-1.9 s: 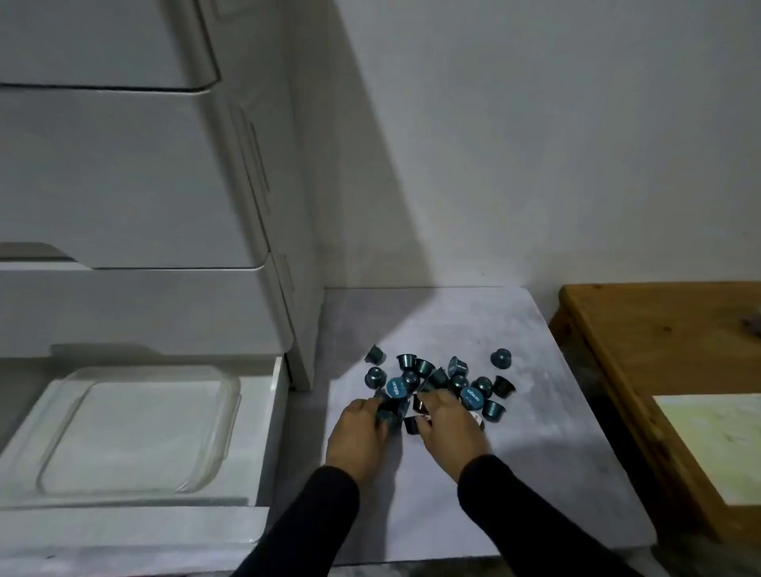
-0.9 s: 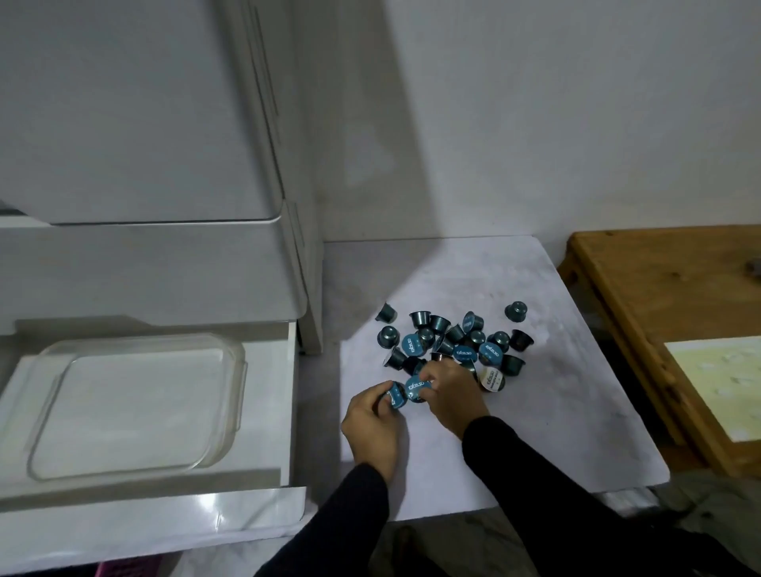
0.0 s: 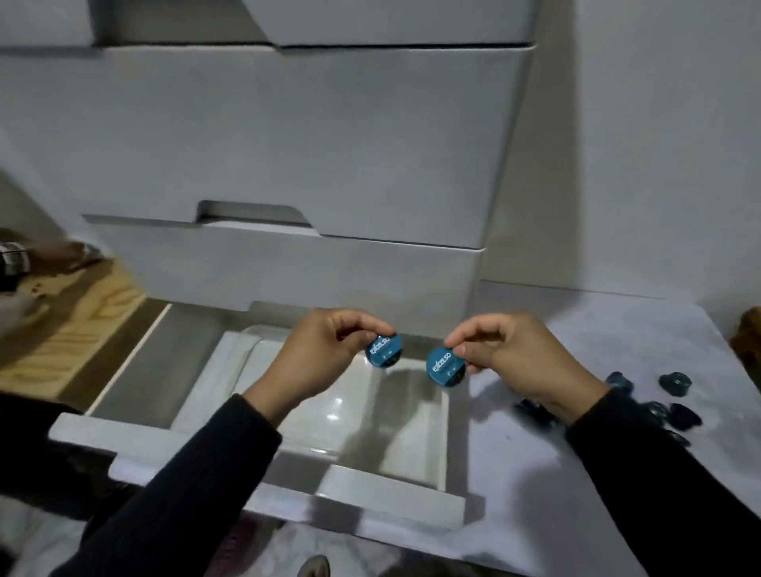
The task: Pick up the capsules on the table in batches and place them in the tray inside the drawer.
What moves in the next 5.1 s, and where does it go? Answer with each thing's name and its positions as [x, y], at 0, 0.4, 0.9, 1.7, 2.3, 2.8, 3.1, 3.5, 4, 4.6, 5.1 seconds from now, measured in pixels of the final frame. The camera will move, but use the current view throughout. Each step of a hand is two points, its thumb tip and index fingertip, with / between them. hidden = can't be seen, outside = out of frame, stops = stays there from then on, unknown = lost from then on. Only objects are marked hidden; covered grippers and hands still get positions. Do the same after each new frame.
teal-lidded coffee capsule: [383, 350] [239, 393] [222, 413] stops
teal-lidded coffee capsule: [446, 366] [258, 402] [247, 417] stops
white-lidded coffee capsule: hidden hidden hidden hidden hidden [534, 399] [543, 405] [552, 395] [476, 333] [279, 410] [273, 426]
teal-lidded coffee capsule: hidden hidden hidden hidden hidden [586, 449] [584, 453] [593, 429] [513, 342] [305, 417] [295, 430]
left hand: [372, 333]/[393, 334] [236, 373]/[249, 382] [219, 383]/[237, 397] [240, 383]/[241, 357] [504, 404]/[500, 370] [537, 405]/[528, 381] [535, 383]/[541, 393] [545, 389]/[558, 385] [467, 317]/[486, 314] [272, 392]/[283, 399] [267, 406]/[277, 411]
right hand: [454, 352]/[447, 348] [272, 392]/[255, 392] [258, 409]/[250, 405] [264, 365]/[280, 354] [526, 429]/[529, 405] [605, 450]/[585, 443] [596, 448]/[581, 443] [615, 421]/[596, 414] [529, 334]/[523, 330] [315, 401]/[296, 406] [306, 423]/[298, 416]

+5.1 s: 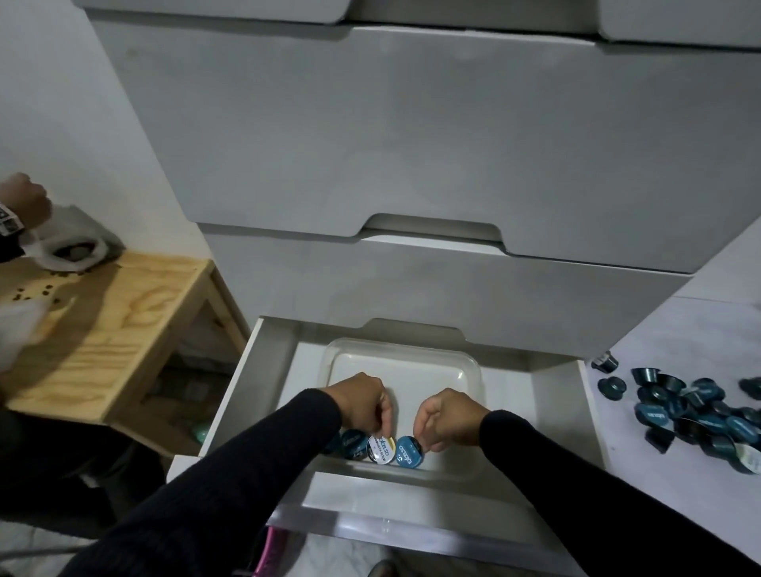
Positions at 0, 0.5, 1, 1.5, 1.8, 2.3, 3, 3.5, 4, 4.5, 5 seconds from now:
teal-lidded coffee capsule: [659, 439] [659, 439] [659, 439] [659, 439] [661, 431] [665, 447] [709, 436] [466, 411] [430, 447] [432, 456] [432, 456]
white-lidded coffee capsule: [748, 459] [748, 459] [748, 459] [744, 458] [741, 457] [740, 466] [751, 408] [508, 424] [458, 447] [458, 458] [457, 458]
left hand: [378, 428]/[389, 433] [379, 379]/[376, 366] [489, 403]/[475, 362] [738, 446]/[726, 417] [714, 444]/[704, 434] [695, 447]/[700, 440] [713, 422]/[743, 417] [465, 398]/[485, 399] [424, 430]/[439, 437] [430, 419]/[425, 414] [444, 392]/[426, 350]
right hand: [423, 446]/[417, 439] [412, 400]/[413, 385] [515, 411]/[512, 386] [743, 473]/[739, 454] outside/[752, 457] outside/[752, 463] outside [523, 409]/[509, 410] [470, 420]/[453, 431] [445, 434]/[440, 415] [466, 421]/[467, 397]

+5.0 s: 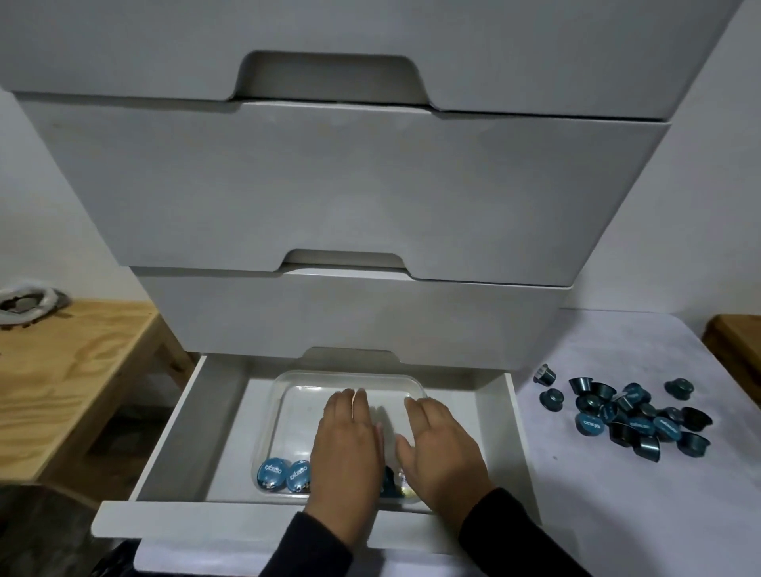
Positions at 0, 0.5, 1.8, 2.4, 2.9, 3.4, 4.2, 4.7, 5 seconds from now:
teal-lidded coffee capsule: [589, 424] hidden [609, 428] [488, 383] [292, 432] [284, 447] [274, 448] [275, 444] [276, 441]
white-lidded coffee capsule: [647, 449] [647, 449] [647, 450] [571, 393] [340, 426] [312, 443] [297, 446] stops
left hand: [377, 411]/[360, 373] [576, 424]/[562, 385] [604, 423]/[624, 416] [487, 371]/[514, 364] [284, 416]/[300, 419] [270, 429]/[285, 432] [278, 426]/[280, 426] [274, 403]/[267, 368] [357, 421]/[331, 366]
right hand: [398, 439]/[404, 416] [584, 431]/[579, 407] [669, 446]/[655, 436] [586, 383]/[583, 379] [349, 417]/[338, 419] [321, 437]/[314, 432] [301, 429]/[305, 423] [305, 418]/[316, 405] [370, 434]/[380, 409]

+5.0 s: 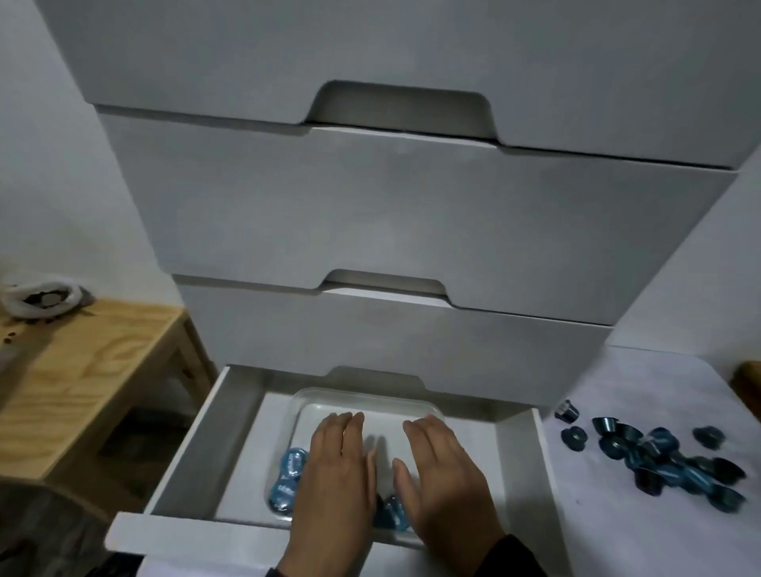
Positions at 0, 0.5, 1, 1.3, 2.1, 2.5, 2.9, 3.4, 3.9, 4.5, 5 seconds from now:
white-lidded coffee capsule: [574, 438] [574, 438] [573, 435] [573, 432] [579, 446] [586, 447] [609, 445] [610, 427] [368, 451] [340, 475] [344, 475]
teal-lidded coffee capsule: [649, 481] [643, 480] [638, 479] [639, 484] [643, 481] [639, 487] [647, 477] [647, 427] [410, 462] [370, 476] [372, 476]
left hand: [386, 450]/[363, 391] [646, 449]/[634, 421] [584, 443]/[586, 434] [593, 438]/[588, 427] [580, 434]/[578, 439] [588, 449]/[594, 438] [598, 442]/[624, 437] [598, 413]/[630, 412] [360, 432]/[378, 437] [327, 454]/[344, 465] [333, 444]/[344, 446]
right hand: [397, 465]/[407, 438] [662, 468]/[653, 452] [646, 494]/[641, 476] [647, 503]/[645, 484] [654, 494]/[660, 496] [650, 493]/[642, 488] [654, 474]/[658, 465] [657, 418]/[661, 414] [417, 445]/[407, 449] [388, 462]/[371, 464] [372, 458]/[370, 446]

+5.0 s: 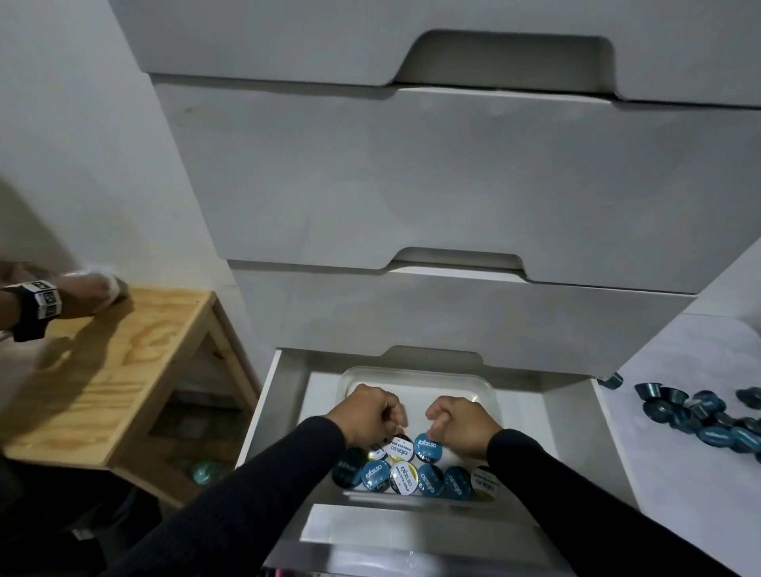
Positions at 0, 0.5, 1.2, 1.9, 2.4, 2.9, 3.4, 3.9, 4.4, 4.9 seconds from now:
teal-lidded coffee capsule: hidden hidden [747, 428] [737, 420] [716, 419] [714, 415] [755, 386] [531, 418] [465, 441] [464, 451]
teal-lidded coffee capsule: hidden hidden outside [755, 434] [736, 435] [750, 437] outside [571, 431] [492, 439] [486, 452]
left hand: [393, 419]/[403, 420] [393, 453]/[388, 406] [630, 423]/[618, 386] [720, 421]/[710, 409] [694, 414]/[708, 420] [691, 422]/[695, 414] [710, 380]/[735, 372] [506, 402]/[524, 403] [453, 421]/[466, 426] [450, 433]/[461, 433]
right hand: [430, 431]/[426, 420] [418, 412]/[423, 393] [646, 424]/[644, 407] [745, 444]/[725, 425] [724, 433]/[704, 427] [749, 433]/[728, 427] outside [566, 412]/[555, 411] [497, 418]/[484, 427] [492, 425]/[477, 432]

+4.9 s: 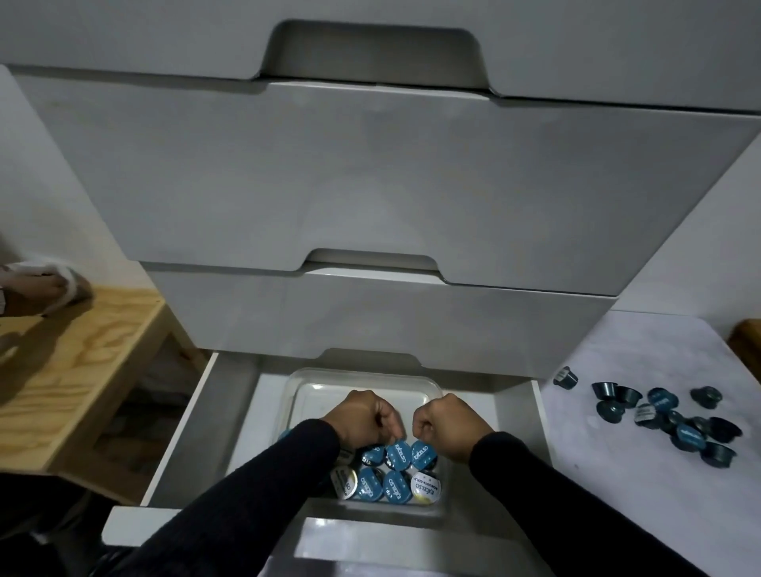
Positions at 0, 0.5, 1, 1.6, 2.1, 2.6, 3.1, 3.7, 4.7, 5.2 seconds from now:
teal-lidded coffee capsule: [688, 437] [688, 437] [688, 437] [688, 437] [699, 437] [694, 441] [696, 423] [466, 408] [330, 411] [313, 418]
white-lidded coffee capsule: [717, 454] [717, 454] [717, 454] [719, 453] [721, 452] [724, 467] [715, 434] [528, 431] [361, 416] [334, 417]
left hand: [387, 436]/[398, 436] [381, 407]/[379, 380] [439, 460]/[425, 407] [699, 470]/[687, 433] [708, 446]/[706, 433] [687, 441]/[692, 433] [687, 427]/[705, 413] [458, 412]/[472, 395] [319, 390]/[337, 396] [310, 394]/[322, 399]
right hand: [430, 427]/[416, 434] [403, 424]/[406, 395] [462, 426]/[471, 393] [725, 467]/[716, 456] [725, 457]/[715, 442] [734, 472]/[722, 462] [726, 433]/[720, 422] [538, 420]/[534, 414] [374, 419]/[370, 408] [347, 416]/[343, 410]

